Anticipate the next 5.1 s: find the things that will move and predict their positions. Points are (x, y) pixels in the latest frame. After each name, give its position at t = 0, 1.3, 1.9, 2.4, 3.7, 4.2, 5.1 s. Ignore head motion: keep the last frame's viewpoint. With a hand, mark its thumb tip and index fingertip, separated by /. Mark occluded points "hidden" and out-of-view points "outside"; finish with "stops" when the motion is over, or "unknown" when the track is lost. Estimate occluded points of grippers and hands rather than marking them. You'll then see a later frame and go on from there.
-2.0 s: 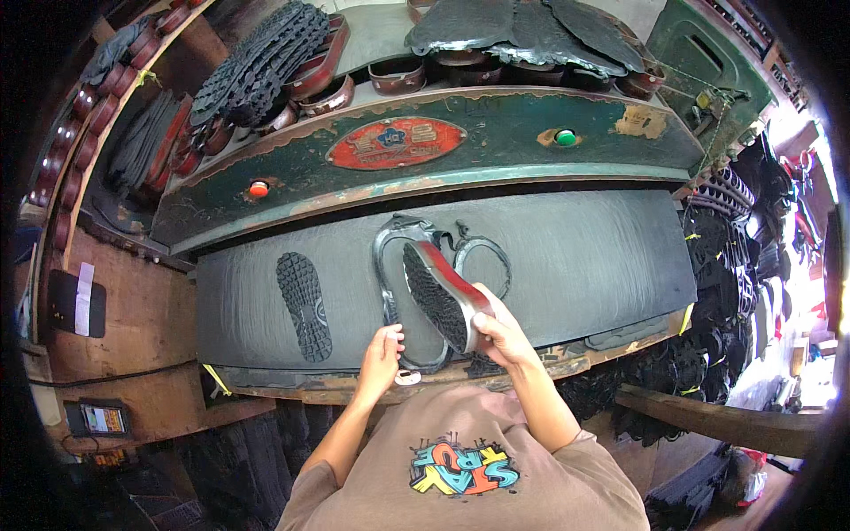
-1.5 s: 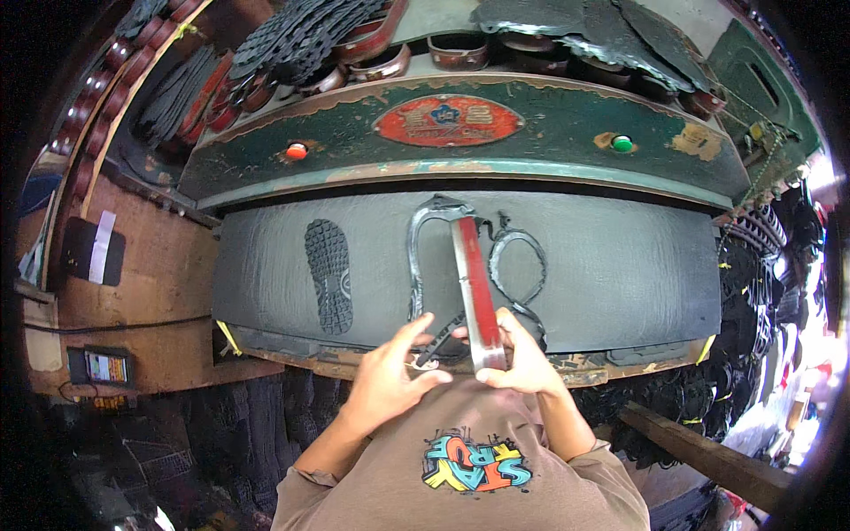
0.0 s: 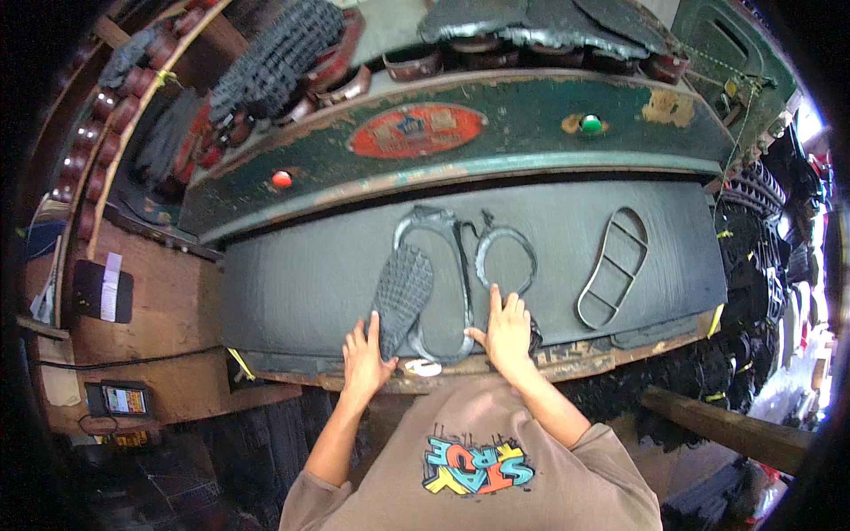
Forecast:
figure-eight rubber offcut loop: (506, 276) (693, 383) hidden hidden hidden hidden hidden
stack of black treaded soles: (276, 60) (286, 45) (270, 53) (276, 55) (455, 280) (457, 269) (456, 269)
left hand: (394, 363)/(370, 313) (247, 60)/(231, 46) (188, 74)/(233, 71) (179, 87)/(227, 73) (390, 321)/(385, 266) (409, 306)/(389, 246) (396, 225)/(399, 205)
right hand: (467, 333)/(499, 289) (707, 376)/(707, 370) (677, 203)/(676, 179) outside (505, 306)/(522, 231) (501, 282)/(525, 220) (499, 309)/(502, 223)

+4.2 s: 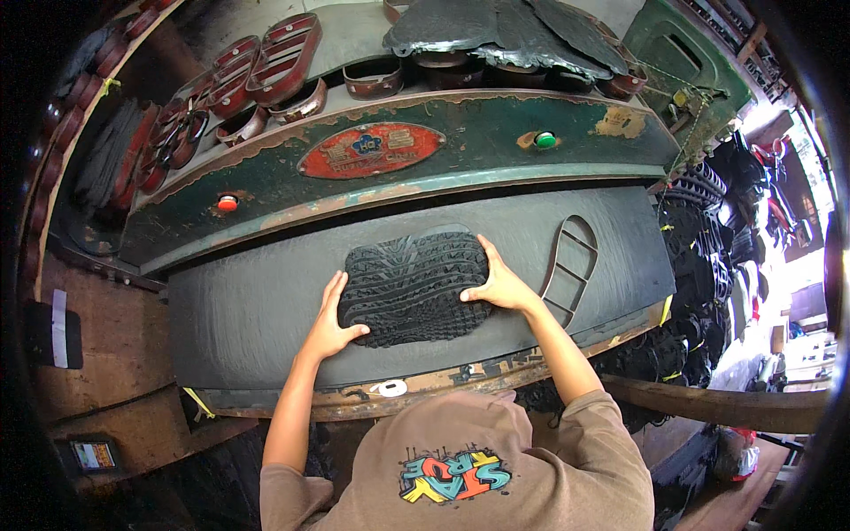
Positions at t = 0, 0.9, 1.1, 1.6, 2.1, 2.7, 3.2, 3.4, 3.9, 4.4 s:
stack of black treaded soles: (413, 288) (415, 291) (422, 300) (417, 307) (415, 313) (420, 298) (423, 301) (421, 303) (417, 305) (423, 297)
left hand: (371, 333)/(342, 271) (351, 249)/(350, 227) (363, 276)/(363, 261) (319, 307)/(330, 277) (340, 325)/(343, 299) (341, 325)/(344, 288) (359, 326)/(358, 299) (339, 325)/(342, 290) (341, 299)/(347, 282) (409, 340)/(410, 265)
right hand: (462, 299)/(481, 233) (468, 328)/(464, 241) (478, 345)/(477, 254) (464, 337)/(481, 269) (514, 289)/(495, 264) (491, 287)/(484, 245) (488, 274)/(479, 235) (484, 278)/(476, 238) (477, 309)/(484, 262) (474, 313)/(484, 255)

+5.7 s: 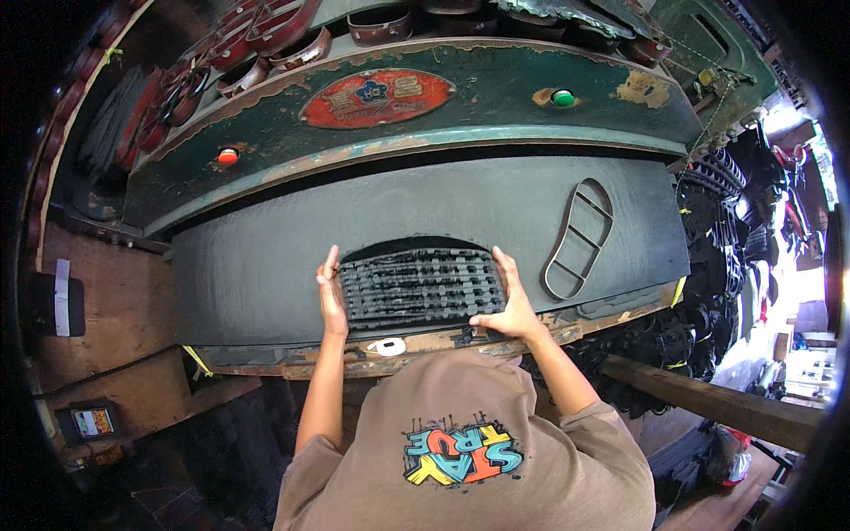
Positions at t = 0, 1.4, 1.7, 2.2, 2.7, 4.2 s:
stack of black treaded soles: (420, 284) (435, 280) (432, 274) (430, 274) (427, 271) outside
left hand: (316, 273)/(332, 244) (418, 263)/(409, 243) (421, 279)/(413, 238) (421, 297)/(413, 235) (413, 311)/(417, 242) outside
right hand: (469, 324)/(496, 245) (468, 311)/(494, 233) (467, 311)/(493, 233) (466, 308)/(493, 232) (467, 308)/(489, 231) (685, 79)/(693, 56)

